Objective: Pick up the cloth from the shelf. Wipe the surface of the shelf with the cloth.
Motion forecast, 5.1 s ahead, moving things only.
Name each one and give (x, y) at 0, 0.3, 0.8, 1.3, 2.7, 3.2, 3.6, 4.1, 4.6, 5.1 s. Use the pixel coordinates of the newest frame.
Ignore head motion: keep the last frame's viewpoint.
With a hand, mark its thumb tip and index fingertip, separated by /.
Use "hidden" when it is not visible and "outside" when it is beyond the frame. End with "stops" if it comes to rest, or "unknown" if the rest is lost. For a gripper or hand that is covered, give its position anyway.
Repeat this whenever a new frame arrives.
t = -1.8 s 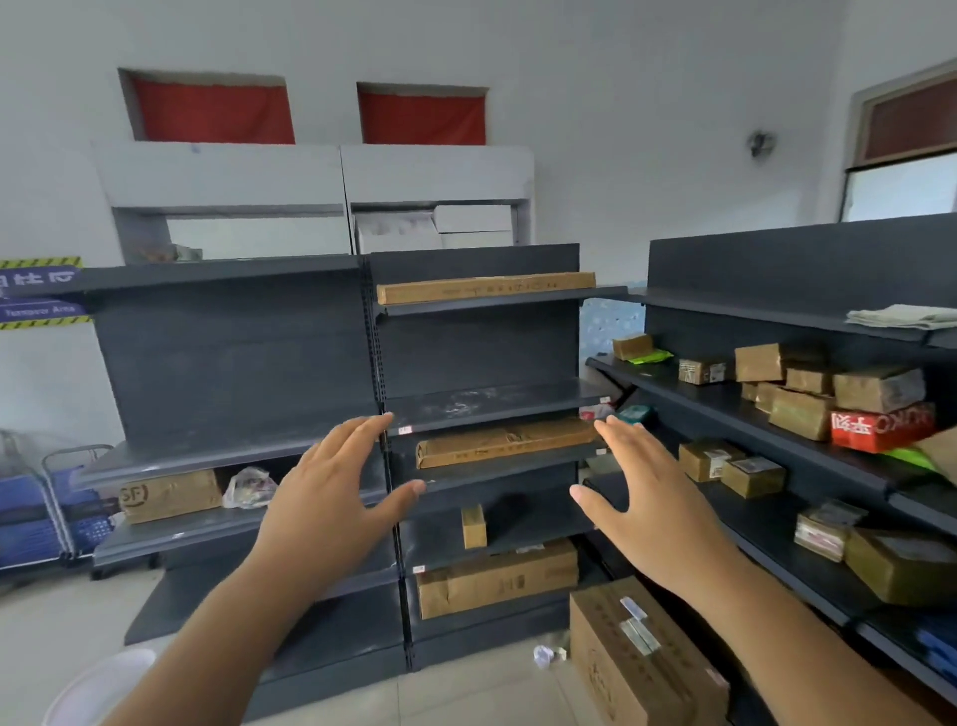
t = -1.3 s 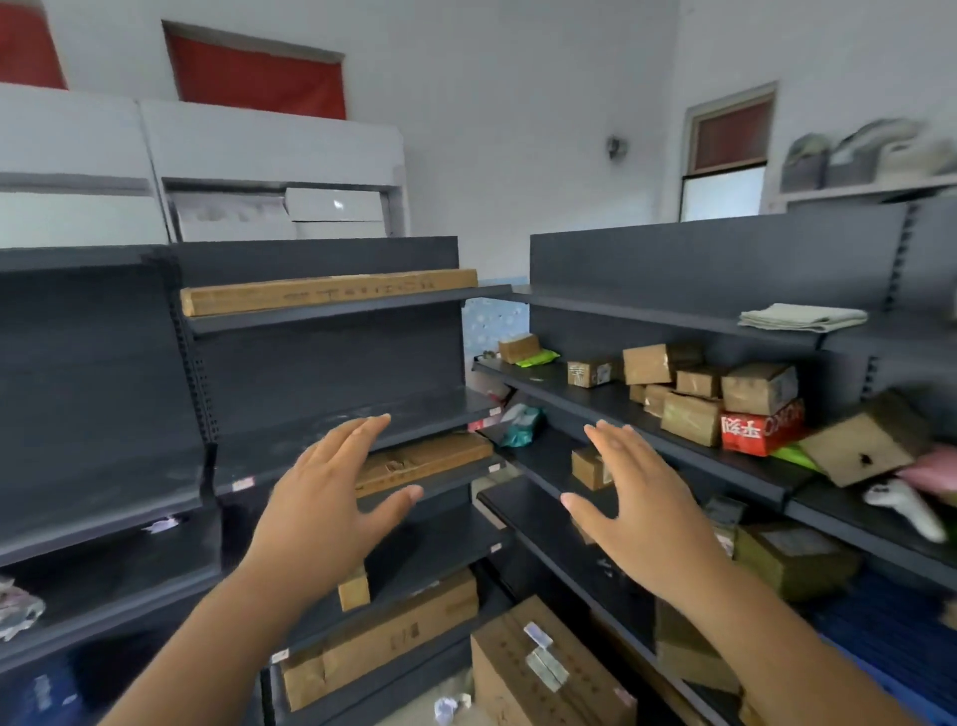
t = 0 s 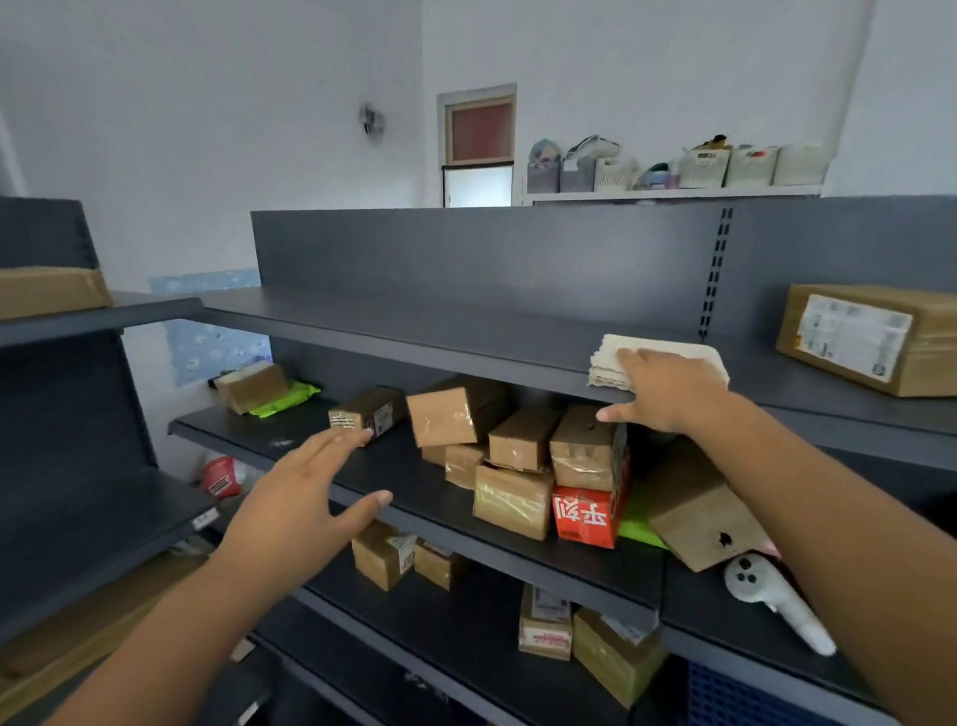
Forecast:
beige mesh cloth: (655, 359) (636, 363) (248, 482) outside outside outside outside outside outside outside
left hand: (386, 492)/(371, 422) (349, 496)/(338, 434) (52, 639)/(33, 570) outside outside outside outside outside outside outside
right hand: (598, 411)/(624, 354) (632, 374)/(620, 347) (272, 431)/(273, 439) outside/(8, 561) outside outside outside outside outside outside

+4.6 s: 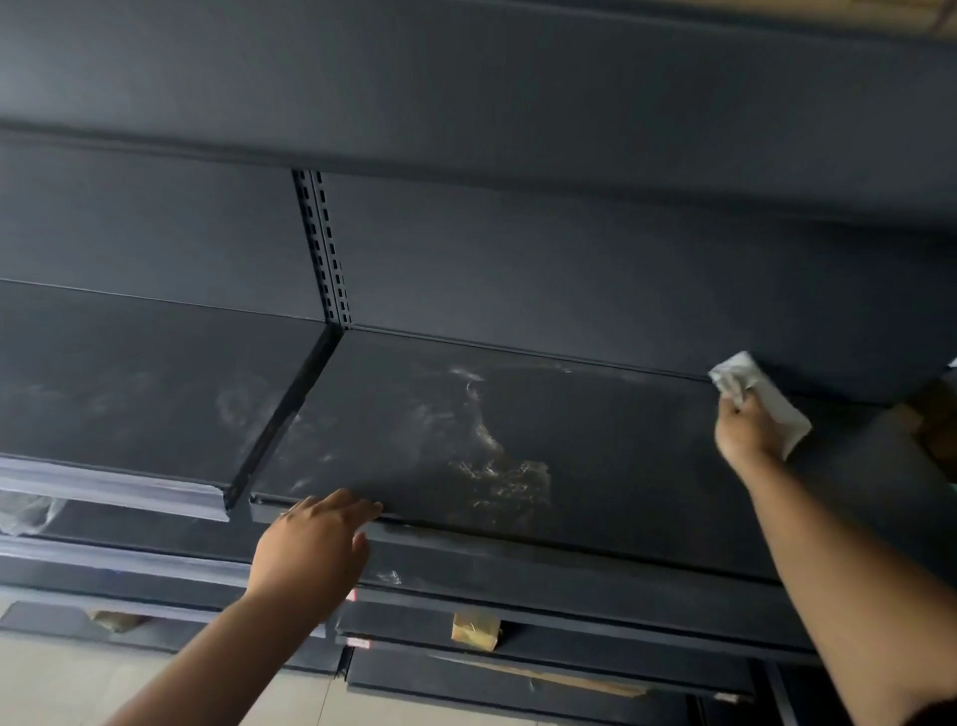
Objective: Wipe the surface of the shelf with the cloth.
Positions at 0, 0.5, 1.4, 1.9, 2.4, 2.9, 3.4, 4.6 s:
beige mesh cloth: (763, 404) (446, 352) (624, 480) (537, 404) (608, 493) (444, 387) (778, 455) (750, 408)
left hand: (363, 530)/(381, 498) (362, 529)/(382, 494) (349, 536)/(378, 498) (342, 536)/(377, 496) (346, 536)/(378, 497) (335, 539)/(371, 497) (342, 519)/(373, 505) (352, 519)/(378, 503)
right hand: (731, 395)/(736, 406) (436, 351)/(434, 353) (572, 486)/(583, 467) (560, 389)/(550, 383) (559, 495)/(577, 476) (468, 373)/(457, 366) (740, 449)/(742, 452) (703, 394)/(709, 402)

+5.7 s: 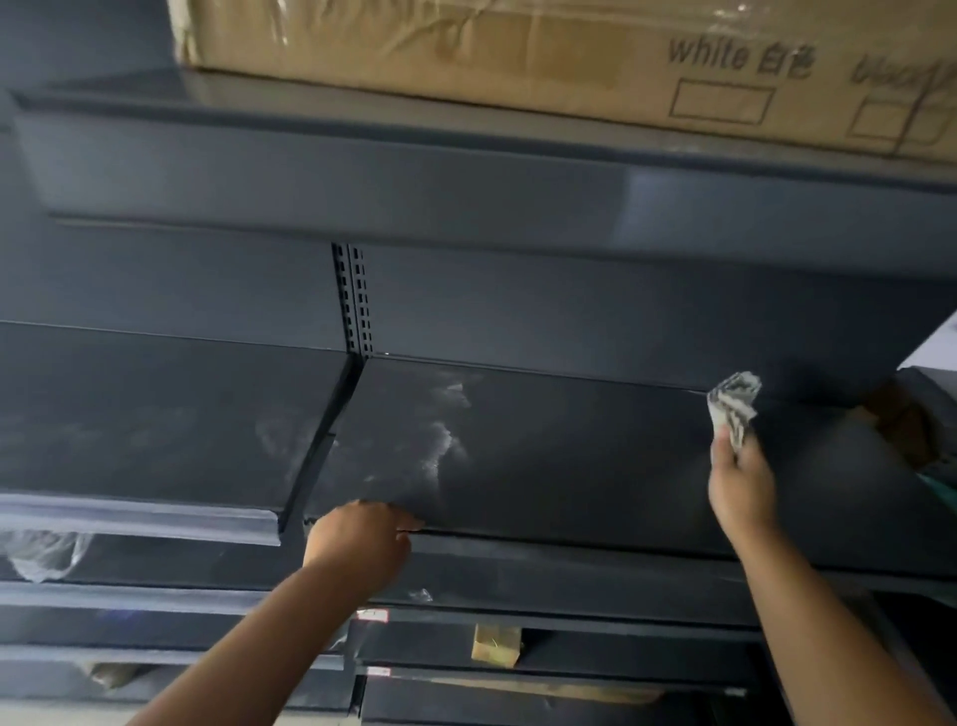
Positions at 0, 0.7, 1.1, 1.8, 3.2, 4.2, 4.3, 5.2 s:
beige mesh cloth: (733, 410) (366, 432) (613, 423) (321, 400) (592, 421) (537, 339) (538, 375) (493, 384)
left hand: (399, 532)/(427, 514) (223, 532)/(239, 491) (215, 529)/(237, 494) (204, 530)/(237, 492) (91, 517)/(123, 484) (100, 506)/(120, 491) stops
right hand: (722, 434)/(717, 431) (379, 423)/(374, 419) (612, 415)/(610, 407) (338, 384)/(329, 384) (583, 425)/(601, 418) (522, 355)/(530, 355) (506, 371)/(514, 374) (463, 383)/(472, 385)

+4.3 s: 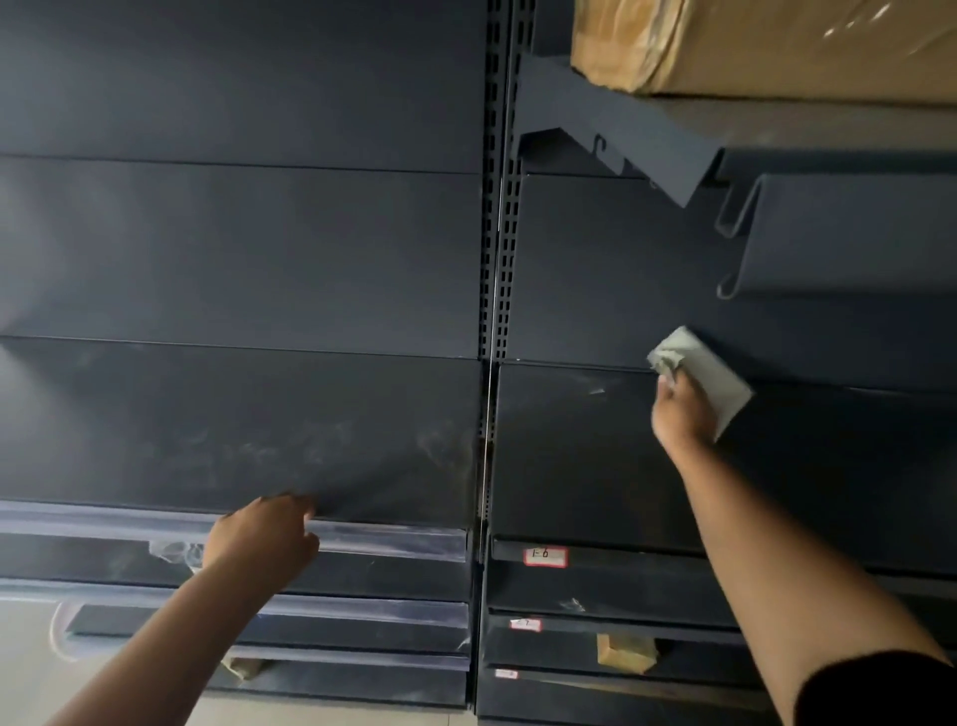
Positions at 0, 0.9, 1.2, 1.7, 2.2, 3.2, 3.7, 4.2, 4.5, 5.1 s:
beige mesh cloth: (703, 379) (657, 391) (480, 432) (497, 395) (319, 455) (224, 434) (479, 337) (228, 382) (301, 374) (167, 445)
left hand: (307, 524)/(318, 505) (308, 526)/(320, 507) (307, 532)/(319, 504) (235, 528)/(252, 488) (144, 529)/(162, 498) (132, 533)/(163, 497) (140, 531)/(165, 499) (138, 525)/(162, 496) (131, 532)/(163, 492) outside/(17, 477)
right hand: (667, 376)/(669, 378) (625, 390)/(628, 392) (446, 436)/(451, 431) (491, 395)/(496, 383) (273, 463)/(290, 445) (178, 444)/(195, 438) (461, 354)/(474, 347) (237, 373)/(246, 379) (315, 348)/(309, 348) (116, 449)/(141, 444)

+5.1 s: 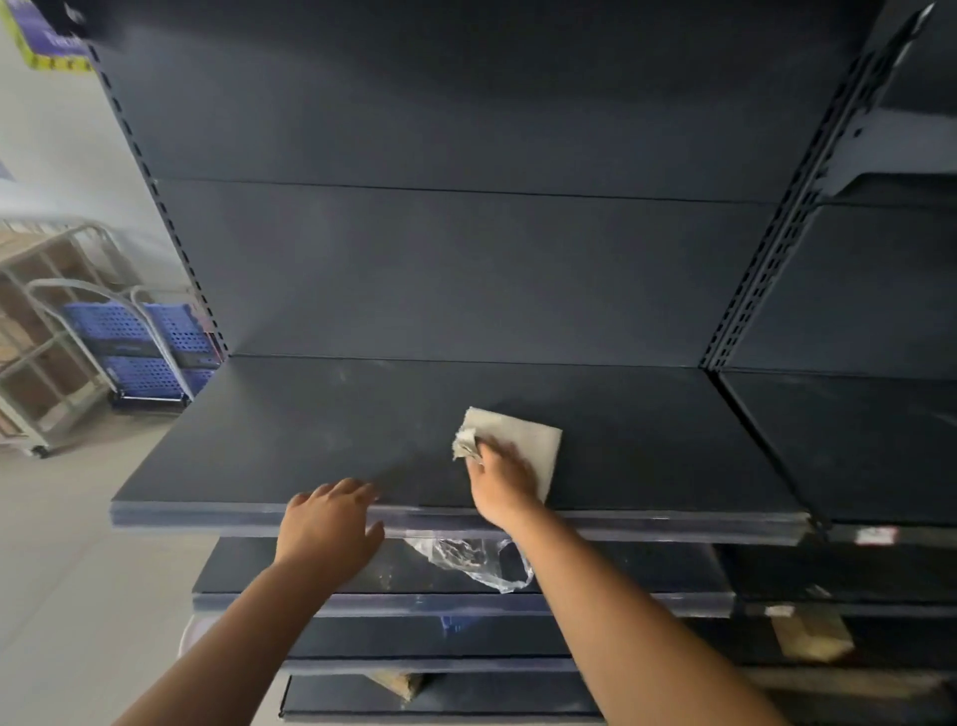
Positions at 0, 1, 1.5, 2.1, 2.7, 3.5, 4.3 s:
beige mesh cloth: (510, 449) (402, 439) (617, 350) (354, 394) (538, 388) (437, 366) (203, 407)
left hand: (385, 516)/(382, 483) (331, 508)/(341, 496) (325, 508)/(343, 493) (330, 515)/(343, 491) (335, 518)/(346, 486) (223, 494)/(237, 490) (143, 523)/(168, 484)
right hand: (472, 453)/(473, 450) (367, 442)/(370, 436) (612, 356)/(612, 355) (373, 383)/(365, 384) (505, 387)/(515, 388) (445, 348)/(447, 341) (224, 398)/(223, 393)

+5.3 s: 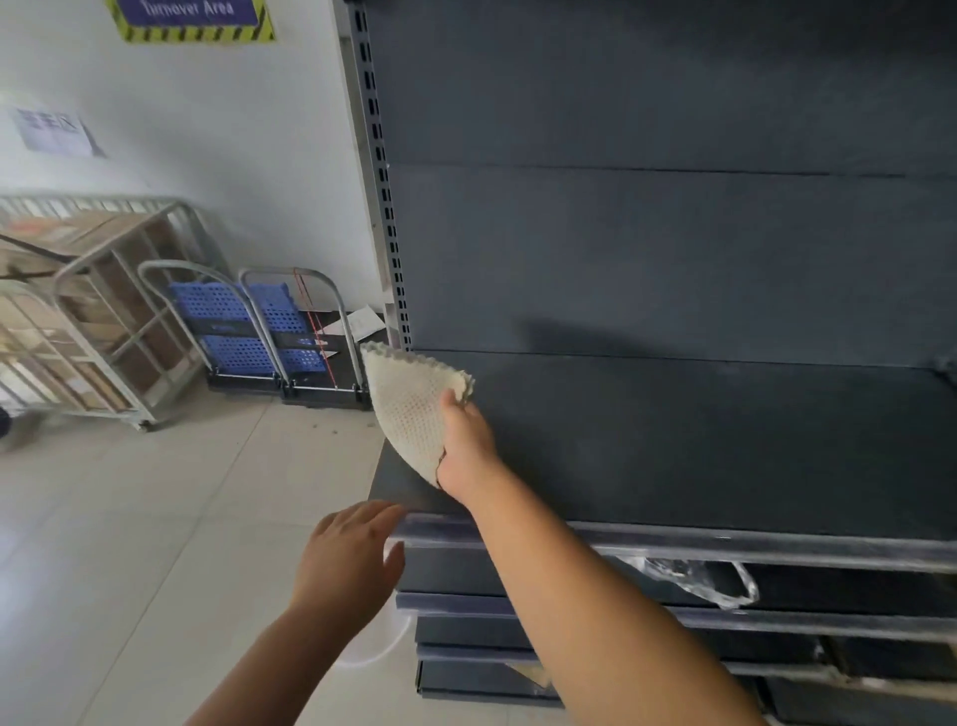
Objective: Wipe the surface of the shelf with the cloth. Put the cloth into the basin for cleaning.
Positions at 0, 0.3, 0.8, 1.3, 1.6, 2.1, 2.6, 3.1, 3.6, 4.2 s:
beige mesh cloth: (416, 404) (624, 363) (582, 365) (404, 385) (588, 318) (324, 426) (231, 444) (213, 500) (259, 525) (342, 594)
left hand: (400, 549)/(405, 514) (438, 516)/(437, 490) (438, 518)/(438, 493) (427, 522)/(437, 493) (421, 528)/(435, 494) (305, 519)/(323, 502) (152, 455)/(179, 462) (176, 486)/(181, 486) (227, 521)/(229, 516) (317, 592)/(325, 582)
right hand: (440, 396)/(427, 393) (642, 349)/(642, 339) (541, 370)/(543, 358) (428, 352)/(416, 360) (585, 341)/(583, 334) (317, 430)/(324, 419) (263, 402)/(256, 405) (245, 496)/(252, 466) (292, 516)/(291, 505) (365, 600)/(367, 593)

